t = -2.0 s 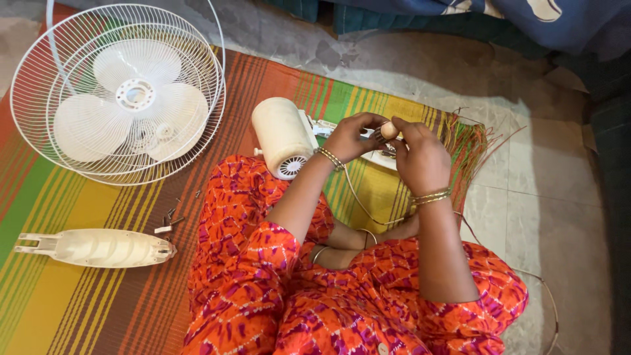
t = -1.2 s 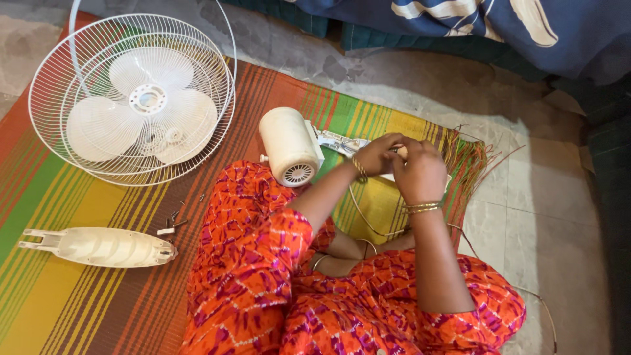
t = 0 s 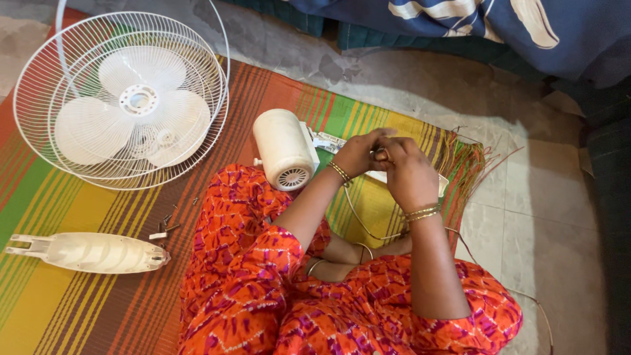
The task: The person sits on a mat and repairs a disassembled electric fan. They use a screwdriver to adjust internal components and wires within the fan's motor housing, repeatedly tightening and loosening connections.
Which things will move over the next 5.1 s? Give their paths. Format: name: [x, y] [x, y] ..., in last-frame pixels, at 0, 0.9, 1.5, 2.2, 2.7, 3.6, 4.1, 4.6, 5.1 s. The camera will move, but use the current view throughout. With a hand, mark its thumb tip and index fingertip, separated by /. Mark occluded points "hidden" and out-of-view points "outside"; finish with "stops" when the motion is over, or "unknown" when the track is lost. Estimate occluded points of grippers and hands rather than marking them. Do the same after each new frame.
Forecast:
screwdriver with red and cream handle: [382, 155] [372, 151] [361, 153] [358, 150] [353, 154] [350, 149] [349, 150] [360, 156] [350, 157]
left hand: [388, 165]/[388, 137] [375, 160]/[378, 145] [338, 146]/[337, 127] [284, 118]/[284, 107] [300, 125]/[300, 112] [343, 155]/[349, 139] [346, 162]/[353, 148] [335, 153]/[345, 126] [342, 162]/[350, 133]
right hand: [385, 162]/[383, 139] [377, 156]/[371, 138] [354, 161]/[371, 137] [348, 148]/[376, 151] [357, 167]/[363, 159] [359, 169]/[366, 160] [349, 166]/[359, 144] [360, 169]/[371, 171] [362, 169]/[362, 160]

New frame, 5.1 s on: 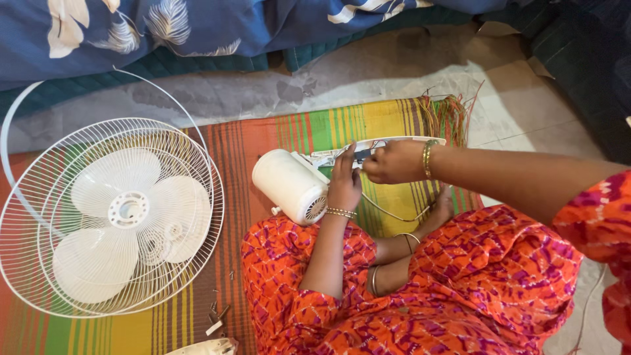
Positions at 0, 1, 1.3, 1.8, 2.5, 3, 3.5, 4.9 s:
screwdriver with red and cream handle: [365, 166] [363, 153] [377, 147] [368, 156] [366, 154] [359, 156] stops
left hand: [356, 172]/[352, 144] [360, 187]/[350, 168] [359, 184]/[350, 166] [361, 185]/[350, 166] [362, 184]/[351, 166] [369, 180]/[354, 155] [379, 168]/[374, 148] [373, 166]/[368, 155]
right hand: [381, 171]/[377, 163] [379, 156]/[378, 151] [372, 149]/[397, 141] [385, 167]/[381, 160] [384, 164]/[371, 159] [358, 158]/[371, 150] [376, 171]/[367, 157] [375, 166]/[369, 152]

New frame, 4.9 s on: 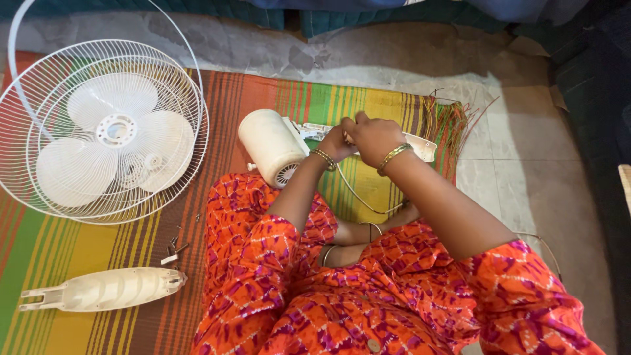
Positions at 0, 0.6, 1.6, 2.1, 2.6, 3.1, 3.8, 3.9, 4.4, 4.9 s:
screwdriver with red and cream handle: [349, 137] [363, 130] [362, 133] [359, 136] [349, 135] [350, 136] [349, 133] [350, 136] [348, 133] [362, 132]
left hand: [360, 149]/[358, 138] [363, 141]/[362, 127] [362, 143]/[359, 131] [362, 142]/[359, 136] [358, 144]/[356, 132] [351, 140]/[353, 130] [354, 146]/[348, 137] [351, 146]/[350, 136] [352, 142]/[347, 130] [351, 144]/[352, 132]
right hand: [355, 143]/[352, 128] [352, 138]/[376, 124] [368, 141]/[363, 123] [362, 137]/[371, 129] [355, 143]/[349, 125] [347, 139]/[364, 134] [359, 142]/[351, 135] [357, 145]/[355, 134] [339, 143]/[360, 125] [352, 136]/[379, 131]

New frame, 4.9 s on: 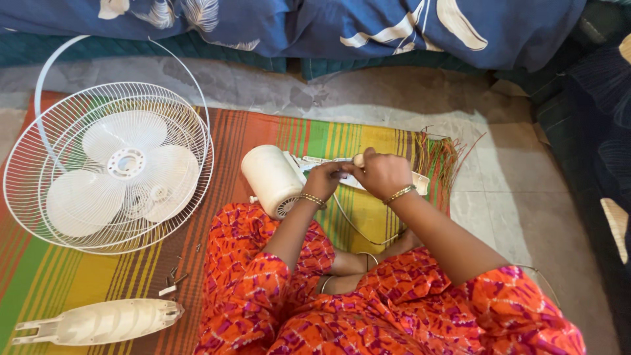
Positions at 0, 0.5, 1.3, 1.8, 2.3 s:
screwdriver with red and cream handle: [356, 164] [341, 165] [340, 168] [405, 176] [364, 211]
left hand: [346, 175]/[347, 163] [344, 175]/[338, 165] [345, 176]/[342, 163] [338, 198]/[339, 180] [342, 171]/[347, 165]
right hand: [346, 168]/[371, 163] [347, 174]/[344, 167] [339, 167]/[351, 158] [425, 163]/[437, 166] [379, 210]/[386, 209]

